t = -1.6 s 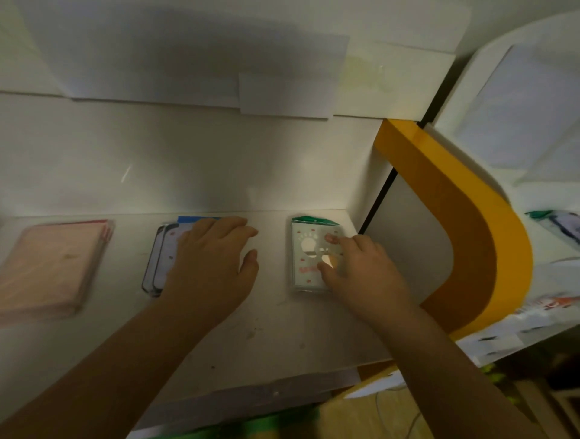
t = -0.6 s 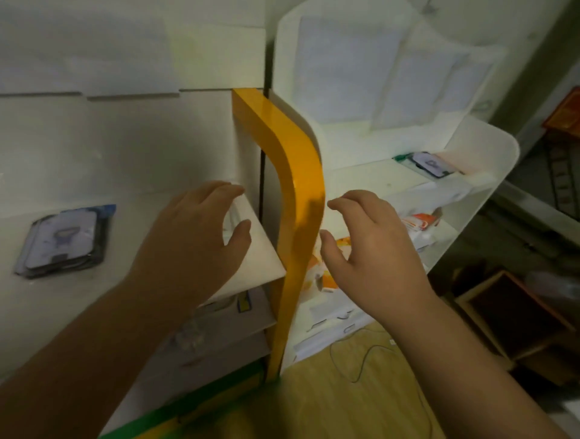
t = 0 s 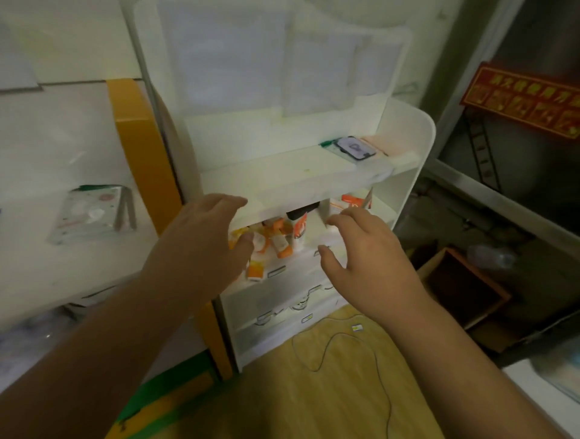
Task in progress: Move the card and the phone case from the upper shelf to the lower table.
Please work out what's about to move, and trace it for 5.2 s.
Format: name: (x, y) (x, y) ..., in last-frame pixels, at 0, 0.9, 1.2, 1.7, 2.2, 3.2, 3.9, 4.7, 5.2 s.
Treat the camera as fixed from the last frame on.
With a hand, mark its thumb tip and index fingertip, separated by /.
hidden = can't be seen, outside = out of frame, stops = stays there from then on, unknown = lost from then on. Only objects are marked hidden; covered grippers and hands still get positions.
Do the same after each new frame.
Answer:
lilac cartoon phone case: (354, 148) (354, 148) (354, 148) (354, 148) (351, 149) (379, 140) (394, 136) (382, 122) (351, 128)
green footprint card: (333, 149) (333, 149) (333, 149) (333, 149) (333, 149) (333, 149) (347, 157) (335, 142) (310, 157)
left hand: (254, 230)/(246, 194) (342, 159)/(337, 140) (338, 148)/(334, 133) (332, 147)/(327, 136) (340, 139)/(334, 124) (369, 141)/(353, 130) (371, 158)/(341, 136) (343, 120)/(340, 122) (320, 140)/(317, 138)
right hand: (324, 248)/(329, 224) (373, 186)/(377, 172) (369, 166)/(373, 154) (357, 157)/(358, 149) (349, 151)/(362, 144) (391, 125)/(388, 131) (408, 126)/(405, 129) (396, 115)/(392, 118) (365, 119)/(361, 124)

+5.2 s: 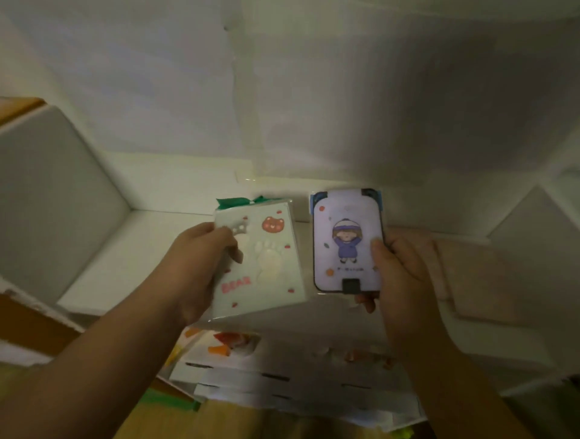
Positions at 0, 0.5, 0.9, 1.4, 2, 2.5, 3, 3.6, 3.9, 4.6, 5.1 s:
lilac cartoon phone case: (347, 241) (165, 285) outside outside outside outside outside outside stops
green footprint card: (258, 258) (91, 311) outside outside outside outside outside outside outside (1, 226) (5, 226)
left hand: (237, 252)/(246, 243) (1, 306)/(8, 283) outside outside outside outside outside outside outside outside outside
right hand: (374, 240)/(361, 247) (197, 279)/(178, 290) outside outside outside outside outside outside outside outside outside

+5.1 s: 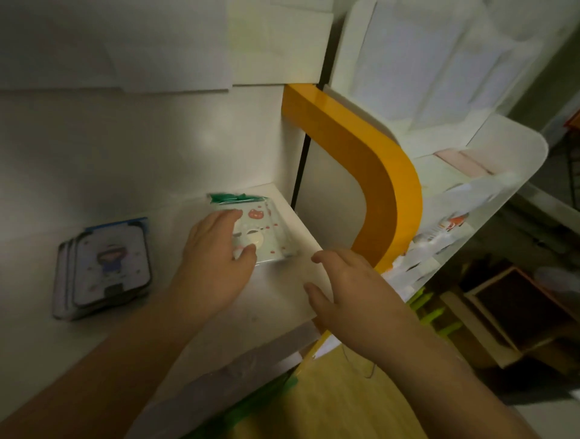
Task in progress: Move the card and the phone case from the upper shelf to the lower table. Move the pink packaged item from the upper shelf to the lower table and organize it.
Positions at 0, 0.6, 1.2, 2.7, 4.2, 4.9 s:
pink quilted packet: (481, 160) (481, 160) (481, 160) (481, 160) (487, 166) (527, 157)
left hand: (250, 244)/(239, 209) (447, 287)/(442, 240) outside (495, 155)/(485, 139) (492, 152)/(481, 136) (493, 153)/(457, 154)
right hand: (301, 278)/(305, 249) (502, 305)/(489, 273) outside (519, 163)/(513, 157) (496, 158)/(493, 153) (541, 145)/(540, 142)

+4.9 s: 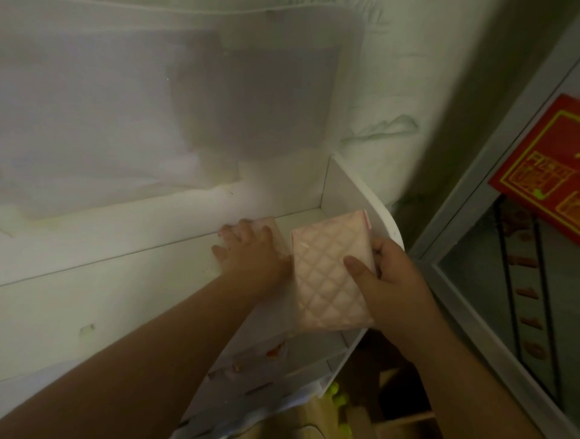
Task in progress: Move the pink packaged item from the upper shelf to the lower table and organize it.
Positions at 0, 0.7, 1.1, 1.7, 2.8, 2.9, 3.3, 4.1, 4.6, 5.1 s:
pink quilted packet: (333, 272) (312, 259) (300, 250) (185, 287) hidden hidden hidden hidden hidden hidden
pink quilted packet: (269, 240) (242, 260) (227, 256) (87, 314) hidden hidden hidden hidden hidden outside
left hand: (291, 247)/(264, 233) (264, 282)/(224, 238) (217, 243)/(200, 232) (29, 306)/(49, 319) unknown
right hand: (349, 253)/(353, 243) (326, 240)/(332, 234) (317, 232)/(323, 229) (214, 257)/(211, 259) unknown

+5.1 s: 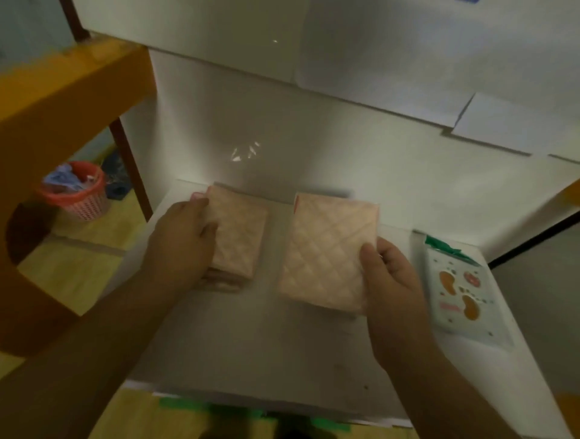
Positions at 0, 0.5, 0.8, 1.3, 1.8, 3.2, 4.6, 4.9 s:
pink quilted packet: (329, 253) (270, 228) (223, 226) (216, 233) (220, 234) (240, 249) (201, 234) (201, 234)
pink quilted packet: (235, 231) (211, 226) hidden hidden hidden (240, 225) hidden hidden
stack of pink quilted packets: (222, 281) (222, 281) (222, 281) (222, 281) (222, 281) (244, 210) (187, 277) (187, 277)
left hand: (212, 222)/(203, 202) (183, 232)/(180, 208) (156, 246)/(153, 220) (166, 255)/(169, 230) (199, 245)/(179, 208) (226, 257)/(211, 207) (274, 231)/(265, 203) (358, 254)/(323, 220)
right hand: (367, 247)/(354, 238) (296, 215)/(295, 217) (239, 213)/(244, 209) (237, 221)/(259, 202) (233, 245)/(265, 216) (245, 253)/(269, 218) (290, 228)/(301, 210) (372, 246)/(385, 233)

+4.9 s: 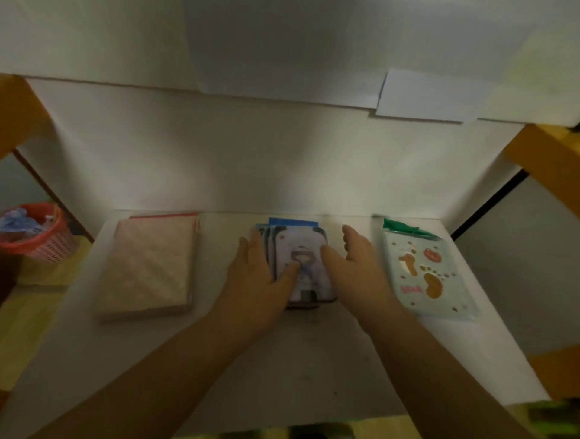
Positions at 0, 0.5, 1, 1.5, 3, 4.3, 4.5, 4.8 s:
lilac cartoon phone case: (303, 262) (303, 262) (317, 253) (307, 257) (285, 256) stops
green footprint card: (424, 272) (424, 272) (424, 272) (424, 272) (428, 269) (443, 279) (435, 270) (423, 259)
stack of lilac cartoon phone cases: (267, 253) (303, 301) (322, 223) (310, 222) (282, 295) stops
stack of green footprint cards: hidden hidden hidden hidden (433, 282) (452, 249) (445, 287) (431, 292)
left hand: (304, 257)/(269, 226) (290, 243)/(290, 244) (311, 257)/(304, 219) (305, 278)/(287, 236) (443, 300)/(408, 262) (440, 311)/(422, 281) (438, 292)/(421, 290) (430, 273)/(400, 272)
right hand: (322, 244)/(337, 227) (307, 268)/(309, 247) (326, 254)/(330, 224) (312, 265)/(319, 237) (450, 281)/(447, 278) (470, 303)/(466, 279) (475, 285)/(460, 274) (454, 280)/(442, 281)

